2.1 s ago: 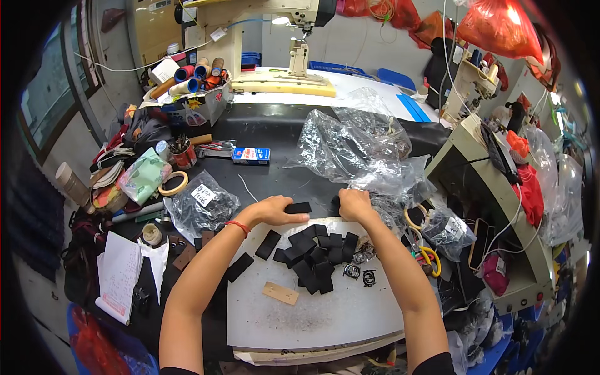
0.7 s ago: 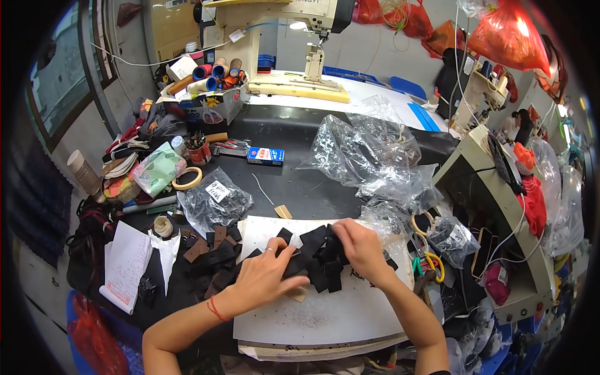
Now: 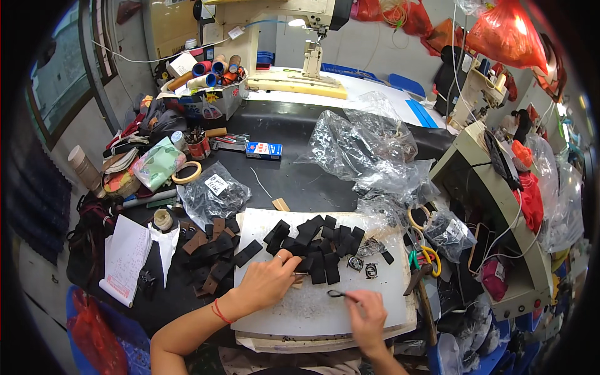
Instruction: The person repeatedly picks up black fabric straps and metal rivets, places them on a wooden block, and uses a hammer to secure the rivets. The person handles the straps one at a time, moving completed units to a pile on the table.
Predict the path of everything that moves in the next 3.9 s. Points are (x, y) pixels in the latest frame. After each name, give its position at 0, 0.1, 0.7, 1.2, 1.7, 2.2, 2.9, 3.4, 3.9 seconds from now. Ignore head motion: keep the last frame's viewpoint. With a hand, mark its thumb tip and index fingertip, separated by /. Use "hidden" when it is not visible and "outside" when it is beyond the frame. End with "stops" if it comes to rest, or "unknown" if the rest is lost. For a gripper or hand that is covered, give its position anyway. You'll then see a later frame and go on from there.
tan wooden template block: (298, 280) (298, 280) (298, 280) (298, 280) (298, 280) (298, 280) (280, 281) (299, 317) (293, 317)
black fabric strap: (303, 265) (303, 264) (308, 315) (297, 317) (304, 319) (305, 319) (304, 317) hidden hidden
black fabric strap: (337, 293) (304, 310) (345, 299) (302, 316) (305, 318) (306, 319) (305, 317) hidden hidden
left hand: (290, 275)/(293, 263) (289, 272)/(293, 260) (290, 331)/(293, 312) (289, 328)/(289, 305) (280, 330)/(287, 320) (280, 330)/(284, 322) (282, 328)/(286, 322) (283, 331)/(285, 323) (282, 329)/(285, 297)
right hand: (346, 303)/(346, 293) (315, 326)/(312, 319) (353, 303)/(354, 296) (312, 317)/(311, 309) (320, 330)/(318, 319) (321, 330)/(316, 320) (296, 283)/(294, 274) (310, 315)/(308, 309) (305, 316)/(304, 309)

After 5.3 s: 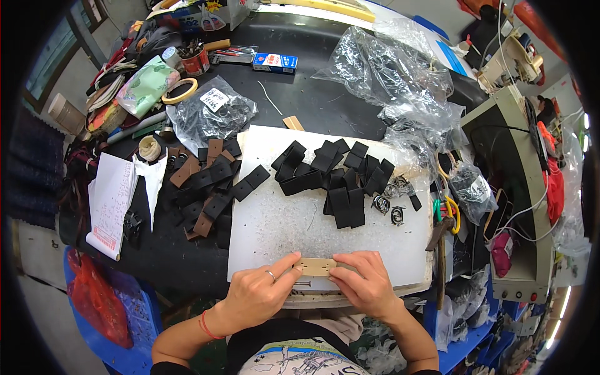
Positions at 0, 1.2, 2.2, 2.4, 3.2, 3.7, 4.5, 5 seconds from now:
tan wooden template block: (316, 267) (329, 268) (309, 263) (309, 263) (309, 263) (309, 263) (239, 212) (285, 231)
hammer with wooden handle: (441, 247) (441, 247) (398, 253) (383, 265) (362, 271) (514, 296) (439, 239) (438, 240)
metal hole punch: hidden (320, 263) hidden hidden (292, 247) (335, 263) hidden hidden
right hand: (336, 281)/(332, 270) (342, 276)/(339, 268) (411, 276)/(424, 272) (372, 280)/(389, 273) (353, 287)/(375, 279) (432, 299)/(439, 279) (432, 249)/(439, 243) (359, 224)/(370, 209)

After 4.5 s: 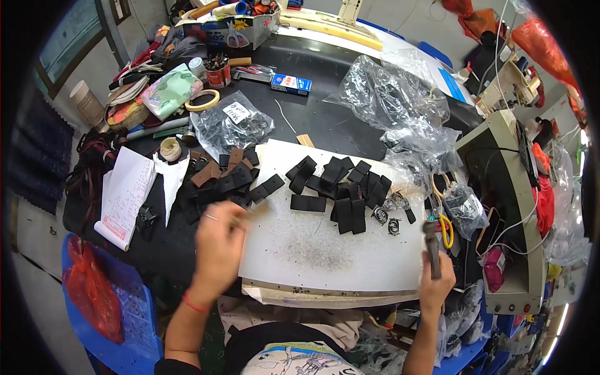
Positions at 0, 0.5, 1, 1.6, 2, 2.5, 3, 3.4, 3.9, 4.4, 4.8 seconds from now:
tan wooden template block: (255, 213) (297, 232) (297, 232) (297, 232) (297, 232) (309, 240) (314, 265) (323, 265) (321, 266) (331, 266) (324, 264)
metal hole punch: hidden hidden hidden (307, 283) (307, 282) (310, 281) (302, 280) (309, 283) (312, 281) (320, 257) (329, 269)
black fabric strap: (307, 203) (307, 203) (322, 258) (319, 264) (321, 263) (317, 264) hidden hidden hidden hidden hidden
black fabric strap: (357, 217) (357, 217) (378, 240) (321, 266) (321, 266) (319, 266) hidden hidden hidden hidden hidden
left hand: (244, 226)/(241, 216) (285, 223)/(286, 207) (300, 265)/(305, 245) (296, 277)/(304, 266) (294, 278)/(302, 270) (298, 278)/(304, 271) (301, 276)/(301, 247) (295, 278)/(305, 268) (297, 278)/(305, 270) (323, 267)/(332, 256) (323, 272)/(332, 261)
right hand: (425, 260)/(432, 254) (360, 234)/(370, 220) (386, 249)/(387, 235) (339, 265)/(339, 256) (335, 278)/(335, 267) (321, 247)/(314, 232) (323, 265)/(323, 259) (328, 266)/(331, 259) (338, 285)/(335, 273) (339, 286)/(335, 272) (350, 282)/(349, 270)

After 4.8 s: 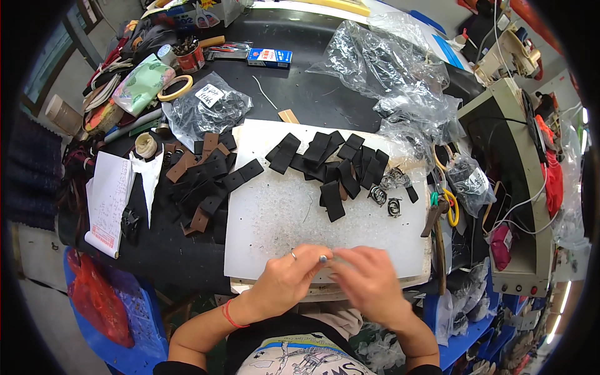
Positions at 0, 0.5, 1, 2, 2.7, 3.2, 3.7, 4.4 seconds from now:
tan wooden template block: (316, 257) (305, 255) (305, 255) (305, 255) (315, 256) (300, 257) (299, 259) (312, 257)
hammer with wooden handle: (438, 232) (462, 225) (398, 245) (359, 266) (382, 263) (341, 267) (341, 264) (392, 227)
metal hole punch: (322, 260) (348, 257) (350, 258) (276, 236) (301, 273) (292, 254) (282, 232) (297, 274)
left hand: (316, 263)/(325, 251) (320, 267)/(339, 252) (321, 270)/(339, 251) (289, 256)/(294, 237) (291, 268)/(298, 258) (284, 272)/(294, 255) (288, 249)/(294, 238) (287, 271)/(296, 260)
right hand: (347, 272)/(346, 259) (452, 228)/(453, 232) (390, 268)/(400, 262) (362, 280)/(373, 274) (371, 276)/(381, 269) (351, 279)/(369, 275) (351, 278)/(369, 273) (383, 248)/(394, 233)

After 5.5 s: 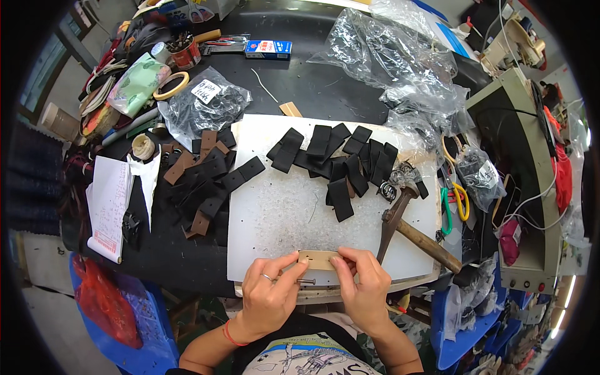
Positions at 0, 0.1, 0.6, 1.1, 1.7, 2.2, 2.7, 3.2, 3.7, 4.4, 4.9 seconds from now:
tan wooden template block: (319, 260) (318, 260) (316, 259) (307, 263) (328, 263) (328, 263) (328, 263) (322, 260) (241, 178) (273, 207) (273, 207)
hammer with wooden handle: (405, 229) (405, 229) (405, 229) (405, 229) (402, 227) (417, 212) (388, 241) (428, 238) (462, 219) stops
metal hole punch: (307, 281) (306, 282) (307, 278) (283, 241) (315, 258) (342, 249) (335, 240) hidden hidden (305, 283) (303, 281)
black fabric strap: hidden hidden hidden hidden hidden hidden hidden (337, 200) (337, 200) (322, 260) (312, 258)
black fabric strap: hidden hidden hidden hidden hidden hidden hidden hidden hidden (369, 243) (323, 260)
left hand: (293, 277)/(303, 264) (294, 275)/(301, 263) (293, 276)/(301, 263) (295, 251)/(301, 239) (310, 265)/(317, 252) (315, 262)/(332, 245) (314, 261)/(325, 241) (302, 261)/(303, 244) (233, 196)/(228, 188) (303, 271)/(306, 242) (305, 267)/(310, 245)
right hand: (335, 260)/(341, 251) (335, 261)/(341, 251) (332, 267)/(325, 250) (332, 268)/(317, 252) (407, 246)/(416, 226) (428, 225)/(433, 219) (382, 265)/(392, 255) (423, 250)/(429, 243) (391, 221)/(399, 205) (380, 248)/(380, 234) (336, 260)/(337, 251)

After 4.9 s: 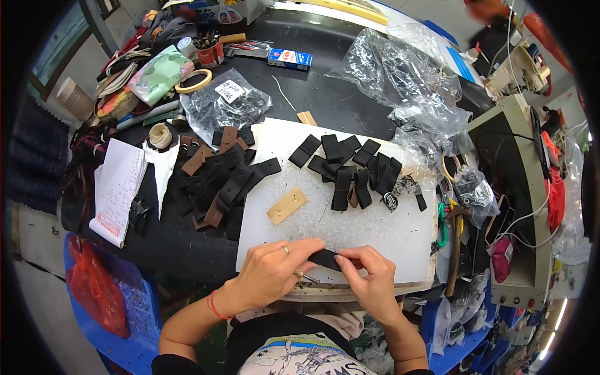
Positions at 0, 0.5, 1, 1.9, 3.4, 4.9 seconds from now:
tan wooden template block: (287, 205) (287, 205) (287, 205) (321, 259) (325, 261) hidden
hammer with wooden handle: (457, 232) (457, 232) (457, 232) (457, 232) (457, 232) (491, 228)
metal hole punch: (307, 277) (309, 282) (315, 275) (305, 280) (310, 247) (368, 259)
left hand: (310, 265)/(318, 244) (305, 268)/(309, 263) (305, 268)/(309, 263) (313, 273)/(313, 235) (304, 259)/(316, 249) (355, 265)/(356, 258)
right hand: (339, 260)/(341, 253) (343, 275)/(345, 265) (303, 220)/(291, 201) (331, 257)/(334, 252) (351, 274)/(346, 262) (485, 248)/(475, 250)

